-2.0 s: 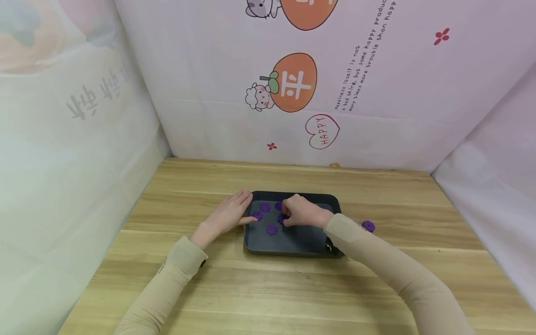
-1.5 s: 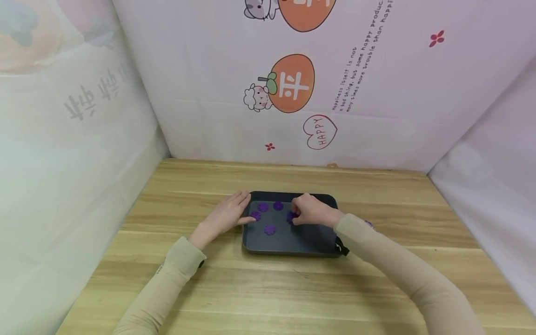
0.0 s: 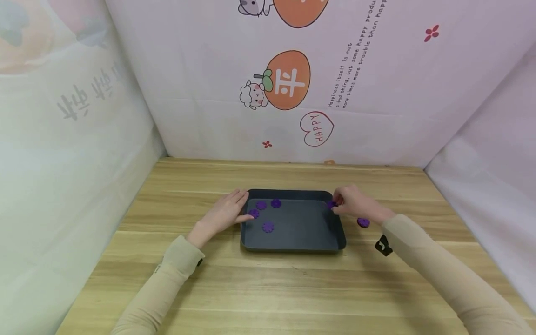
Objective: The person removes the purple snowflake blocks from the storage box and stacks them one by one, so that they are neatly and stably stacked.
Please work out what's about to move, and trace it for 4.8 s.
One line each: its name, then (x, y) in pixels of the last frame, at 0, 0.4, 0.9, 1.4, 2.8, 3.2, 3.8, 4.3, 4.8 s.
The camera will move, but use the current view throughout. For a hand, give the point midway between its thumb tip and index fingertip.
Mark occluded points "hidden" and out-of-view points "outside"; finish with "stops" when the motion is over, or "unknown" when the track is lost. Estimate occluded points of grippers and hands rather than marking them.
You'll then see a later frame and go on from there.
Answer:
purple snowflake block: (332, 205) (339, 205) (351, 209) (359, 215) (363, 220) stops
right hand: (339, 206) (347, 208) (359, 212) (365, 217) (370, 221) (368, 217) (356, 211) (345, 209) (332, 210)

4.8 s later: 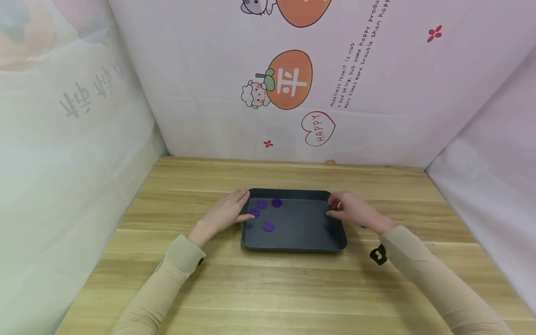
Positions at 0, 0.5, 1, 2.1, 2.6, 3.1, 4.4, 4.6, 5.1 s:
right hand: (333, 210) (321, 210) (307, 212) (285, 217) (278, 219) (275, 221) (273, 226) stops

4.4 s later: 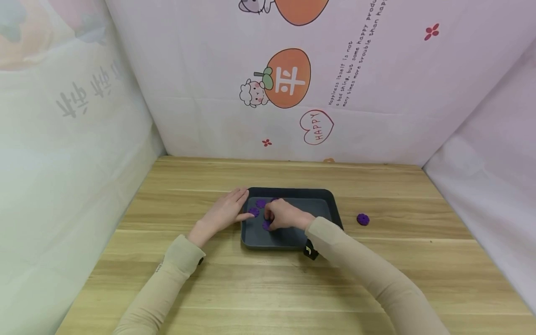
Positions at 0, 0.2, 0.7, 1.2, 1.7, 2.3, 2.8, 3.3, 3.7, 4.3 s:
purple snowflake block: (267, 225) (267, 225) (267, 225) (267, 225) (268, 225) (273, 220) (288, 214) (305, 209) (314, 206) (331, 206)
right hand: (273, 225) (273, 225) (273, 225) (274, 225) (273, 225) (280, 220) (296, 215) (312, 211) (322, 207) (338, 208)

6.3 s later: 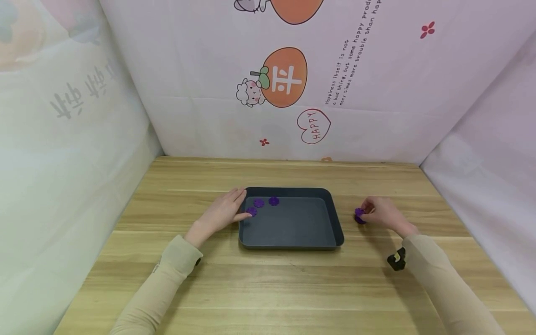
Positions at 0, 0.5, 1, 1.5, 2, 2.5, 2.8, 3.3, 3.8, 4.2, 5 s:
right hand: (367, 214) (367, 216) (367, 217) (367, 218) (367, 214) (356, 206) (346, 202) (329, 198) (315, 196) (306, 197) (294, 199)

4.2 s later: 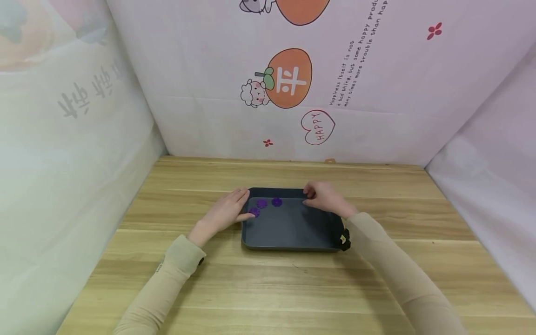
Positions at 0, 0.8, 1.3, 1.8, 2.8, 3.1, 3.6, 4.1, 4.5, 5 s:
right hand: (310, 199) (297, 200) (291, 203) (287, 203) (283, 205) stops

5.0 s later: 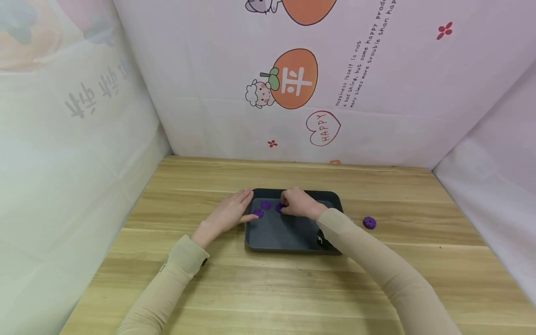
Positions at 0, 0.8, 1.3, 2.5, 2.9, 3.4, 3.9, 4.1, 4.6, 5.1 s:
purple snowflake block: (281, 207) (292, 208) (303, 208) (331, 202) (343, 204) (353, 208) (362, 214) (363, 215) (368, 219) (368, 221)
right hand: (286, 208) (300, 208) (310, 208) (339, 205) (350, 206) (361, 210) (369, 217) (370, 218) (375, 221) (376, 222)

